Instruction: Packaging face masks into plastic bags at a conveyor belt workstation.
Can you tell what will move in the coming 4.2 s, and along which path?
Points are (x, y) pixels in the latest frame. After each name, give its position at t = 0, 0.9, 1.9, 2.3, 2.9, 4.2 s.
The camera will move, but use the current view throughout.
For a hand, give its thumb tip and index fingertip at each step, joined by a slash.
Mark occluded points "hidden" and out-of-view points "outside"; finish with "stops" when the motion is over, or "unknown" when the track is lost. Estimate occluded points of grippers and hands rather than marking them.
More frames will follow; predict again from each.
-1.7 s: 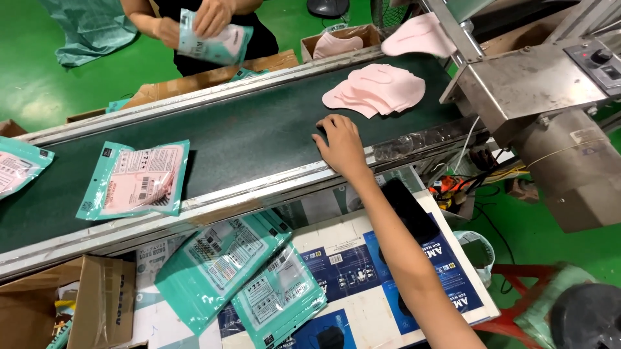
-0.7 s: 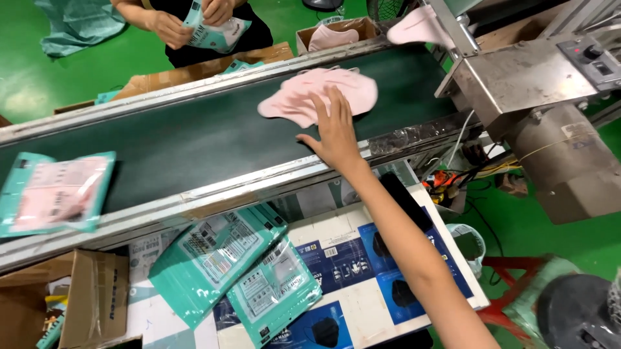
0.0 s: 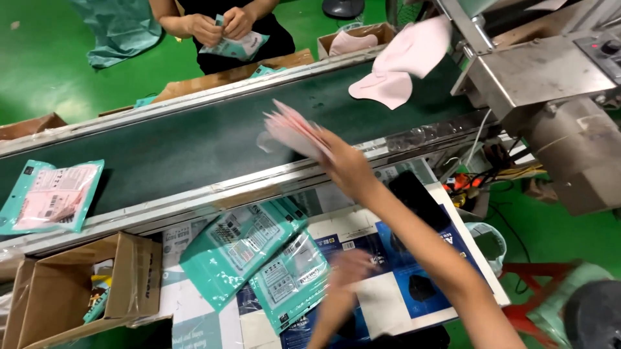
stack of pink face masks: (296, 133) (363, 282) (386, 270) (379, 285) (364, 333) (351, 271)
teal plastic mask bag: (290, 278) (290, 278) (290, 278) (287, 272) (324, 257) (348, 252)
left hand: (367, 281)/(367, 266) (362, 290)/(349, 247) (338, 306)/(334, 287) (284, 312)/(292, 286) (306, 287)/(312, 267) (371, 301)/(376, 282)
right hand: (320, 159)/(318, 134) (386, 291)/(413, 247) (388, 290)/(396, 268) (386, 305)/(381, 285) (386, 341)/(366, 312) (365, 299)/(364, 288)

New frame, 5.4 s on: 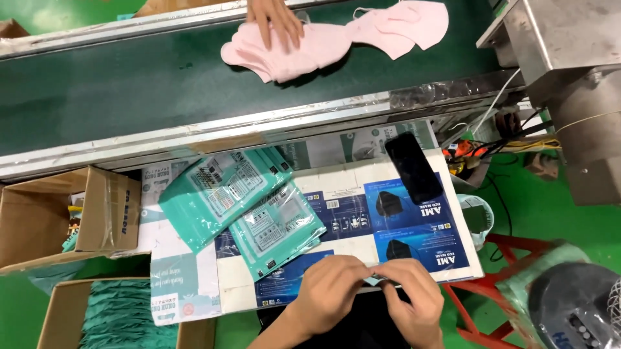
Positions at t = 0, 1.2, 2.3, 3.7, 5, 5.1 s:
teal plastic mask bag: (374, 279) (374, 273) (338, 255) (99, 92) stops
stack of pink face masks: (403, 26) (403, 26) (403, 26) (403, 26) (252, 53) (248, 59)
left hand: (362, 279)/(368, 268) (364, 280)/(370, 271) (300, 243)/(306, 235) (245, 210)/(237, 210) (257, 127)/(237, 105) (247, 125)/(225, 105)
right hand: (384, 277)/(381, 266) (397, 282)/(391, 269) (365, 270)/(371, 252) (305, 72)/(313, 51) (261, 79)/(248, 52) (262, 90)/(252, 60)

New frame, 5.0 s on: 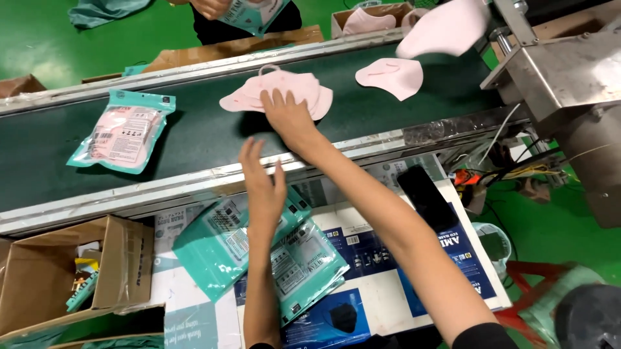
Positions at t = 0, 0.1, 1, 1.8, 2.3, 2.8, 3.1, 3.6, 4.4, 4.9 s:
stack of pink face masks: (278, 94) (280, 101) (380, 253) (384, 243) (423, 246) (386, 320) (359, 319) (413, 256) (396, 261) (379, 277)
teal plastic mask bag: (305, 269) (305, 269) (305, 269) (305, 269) (303, 256) (299, 259) (329, 252) (363, 218) (366, 235) (351, 232)
left hand: (282, 163)/(264, 143) (274, 161)/(252, 142) (376, 260)/(365, 222) (370, 272)/(366, 241) (306, 287)/(307, 268) (299, 288)/(303, 272) (323, 287)/(329, 266) (353, 261)/(361, 235) (383, 273)/(383, 252) (382, 282)/(389, 259)
right hand: (279, 116)/(268, 92) (284, 127)/(277, 100) (397, 269)/(413, 227) (390, 268)/(397, 241) (423, 258)/(433, 237) (394, 319)/(368, 305) (375, 313)/(352, 293) (416, 285)/(424, 249) (393, 274)/(396, 255) (392, 276)/(396, 253)

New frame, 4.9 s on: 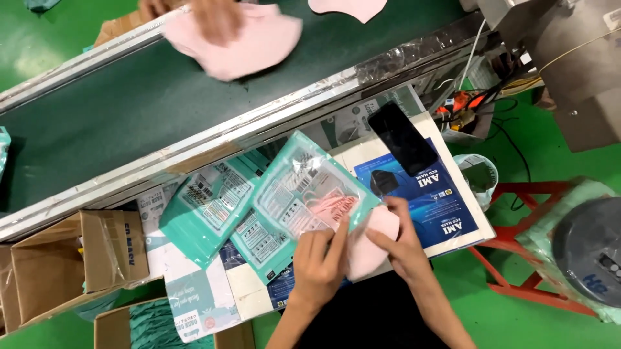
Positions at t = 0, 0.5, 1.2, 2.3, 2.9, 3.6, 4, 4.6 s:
stack of pink face masks: (357, 231) (330, 210) hidden hidden hidden (91, 137) stops
teal plastic mask bag: (312, 192) (336, 208) (395, 257) (344, 255) (365, 270) (90, 132) stops
left hand: (344, 239)/(345, 216) (358, 251)/(359, 225) (377, 259)/(382, 246) (325, 266)/(314, 263) (302, 265)/(279, 262) (308, 243)/(291, 232) (304, 238)/(287, 222) (311, 235)/(300, 214)
right hand: (368, 229)/(374, 205) (361, 236)/(361, 218) (406, 254)/(401, 240) (394, 250)/(392, 240) (352, 279)/(358, 235) (267, 81)/(264, 34) (272, 81)/(272, 38) (270, 83)/(270, 43)

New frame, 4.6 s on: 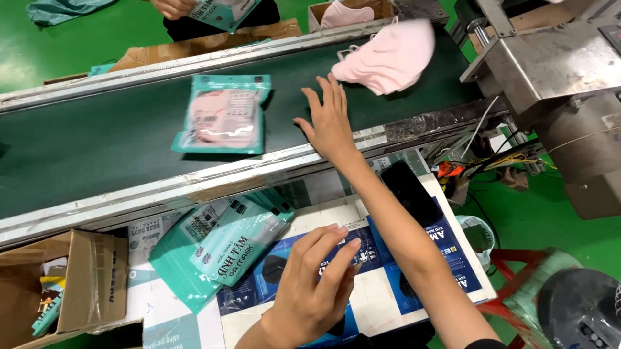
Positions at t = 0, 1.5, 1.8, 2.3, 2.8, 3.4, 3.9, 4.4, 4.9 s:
stack of pink face masks: (383, 62) (369, 234) (365, 250) (365, 237) (405, 236) (400, 241) (384, 258) (363, 322) (403, 259)
teal plastic mask bag: hidden hidden hidden hidden hidden (287, 264) (282, 262) (331, 250) (329, 227)
small pile of teal plastic bags: (234, 242) (234, 242) (234, 242) (234, 242) (258, 232) (300, 267) (306, 274) stops
left hand: (349, 264)/(354, 240) (380, 251)/(377, 221) (381, 273)/(364, 227) (371, 263)/(369, 228) (270, 244)/(254, 227) (312, 303)/(307, 280) (293, 300)/(296, 282) (320, 280)/(329, 260) (362, 265)/(366, 239)
right hand: (297, 121)/(305, 88) (400, 247)/(438, 213) (381, 267)/(396, 229) (376, 264)/(383, 234) (403, 253)/(409, 234) (402, 258)/(412, 235) (397, 277)/(398, 253) (391, 314)/(369, 294) (408, 275)/(413, 254)

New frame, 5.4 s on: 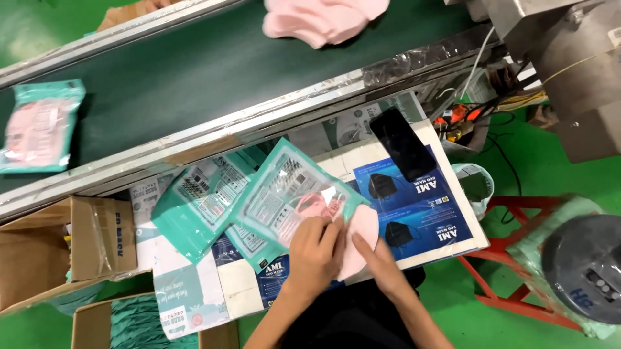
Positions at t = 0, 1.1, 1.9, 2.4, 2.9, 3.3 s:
teal plastic mask bag: (296, 197) (364, 253) (374, 264) (342, 249) (328, 248) (341, 242)
left hand: (343, 229)/(342, 219) (351, 259)/(355, 242) (355, 273)/(360, 258) (313, 259)/(314, 247) (323, 265)/(325, 253) (316, 242)/(311, 237)
right hand: (360, 236)/(360, 219) (384, 257)/(374, 241) (394, 270)/(385, 255) (373, 250)/(366, 237) (367, 251)/(361, 240) (365, 240)/(361, 230)

